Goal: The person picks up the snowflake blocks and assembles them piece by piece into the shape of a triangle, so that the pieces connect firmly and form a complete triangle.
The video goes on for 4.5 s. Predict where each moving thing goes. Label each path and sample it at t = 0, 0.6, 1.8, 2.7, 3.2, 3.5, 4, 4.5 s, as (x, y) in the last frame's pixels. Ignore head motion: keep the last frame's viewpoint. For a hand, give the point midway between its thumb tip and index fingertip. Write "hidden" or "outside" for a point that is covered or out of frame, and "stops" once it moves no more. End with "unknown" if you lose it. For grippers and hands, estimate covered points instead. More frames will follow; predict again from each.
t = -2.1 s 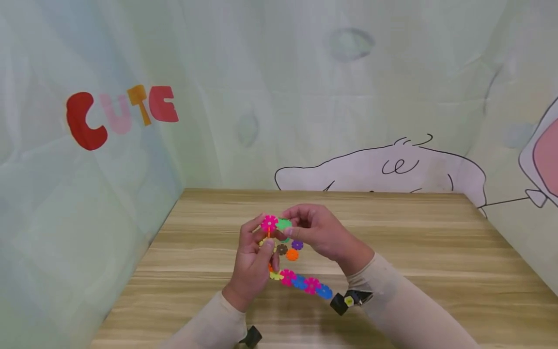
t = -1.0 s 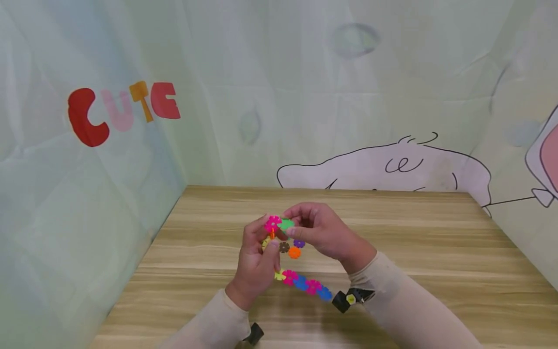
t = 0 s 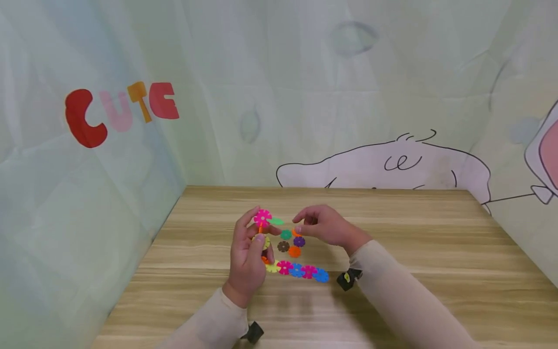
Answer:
orange snowflake block: (295, 251) (291, 251) (291, 225) stops
right hand: (284, 227) (281, 250) (281, 224) stops

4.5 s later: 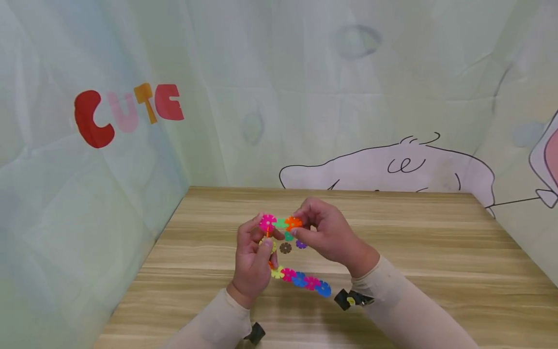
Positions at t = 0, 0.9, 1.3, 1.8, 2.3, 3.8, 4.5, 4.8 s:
purple snowflake block: (301, 244) (301, 244) (301, 244) (301, 244) (305, 245) (302, 221) (298, 229) (297, 229)
right hand: (283, 225) (291, 214) (291, 230) (292, 242) (296, 245) (292, 222) (288, 228) (287, 229)

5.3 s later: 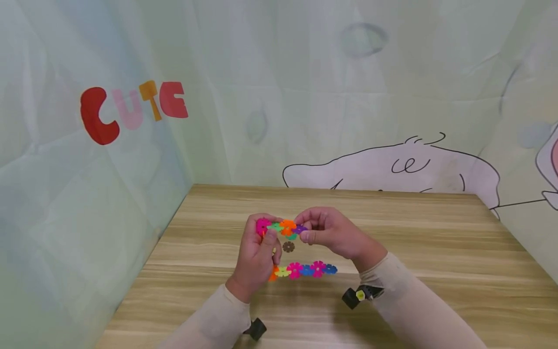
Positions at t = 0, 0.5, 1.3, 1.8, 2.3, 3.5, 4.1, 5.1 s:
purple snowflake block: (300, 229) (295, 224) stops
orange snowflake block: (303, 233) (303, 233) (303, 233) (304, 235) (308, 233) (304, 222) stops
left hand: (267, 223) (260, 217) (259, 216) (259, 216) (259, 216) (255, 216) (259, 217) (260, 217)
right hand: (287, 231) (297, 214) (293, 229) (295, 235) (297, 233) (294, 221) (294, 218) (289, 222)

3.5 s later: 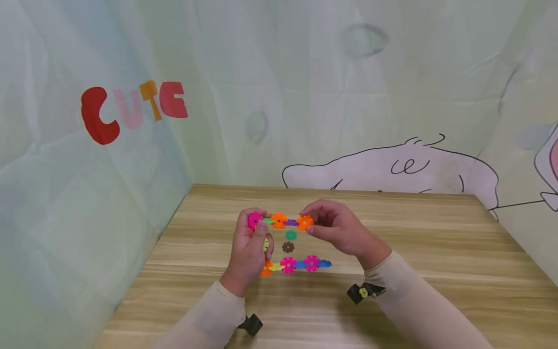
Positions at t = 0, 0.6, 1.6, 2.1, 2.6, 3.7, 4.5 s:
right hand: (294, 221) (294, 219) (289, 222) (292, 214) (296, 217) (279, 247) (285, 250)

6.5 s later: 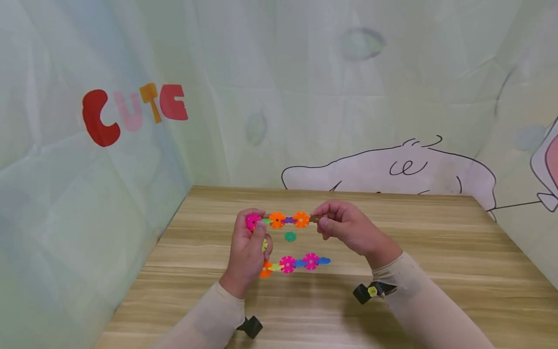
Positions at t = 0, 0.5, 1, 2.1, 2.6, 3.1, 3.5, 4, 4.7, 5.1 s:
teal green snowflake block: (290, 237) (290, 237) (290, 237) (290, 237) (290, 237) (290, 237) (290, 237) (290, 237) (299, 238) (308, 223)
right hand: (304, 219) (304, 220) (304, 220) (304, 221) (300, 216) (297, 212) (289, 222) (281, 236) (292, 243) (296, 220)

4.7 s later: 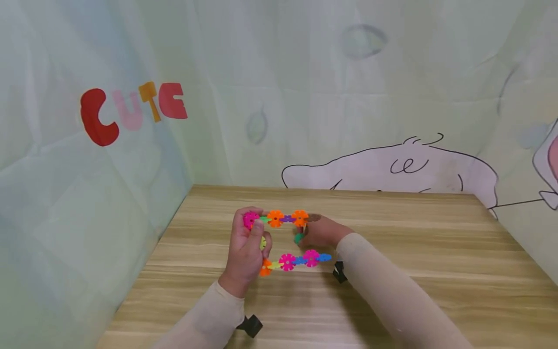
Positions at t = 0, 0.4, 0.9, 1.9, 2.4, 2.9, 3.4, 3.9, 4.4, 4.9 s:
multicolored snowflake block chain: (287, 262) (286, 260) (285, 260) (286, 261) (287, 262) (290, 263) (291, 262) (292, 267) (291, 272) (287, 271)
teal green snowflake block: (298, 238) (307, 223) (328, 213) (325, 215) (325, 215) (327, 215) (326, 217) (332, 211) (331, 216) (327, 223)
left hand: (252, 215) (251, 214) (250, 214) (251, 215) (252, 216) (253, 218) (251, 220) (261, 224) stops
right hand: (291, 242) (296, 219) (316, 214) (313, 215) (312, 215) (314, 216) (313, 216) (319, 211) (318, 215) (314, 221)

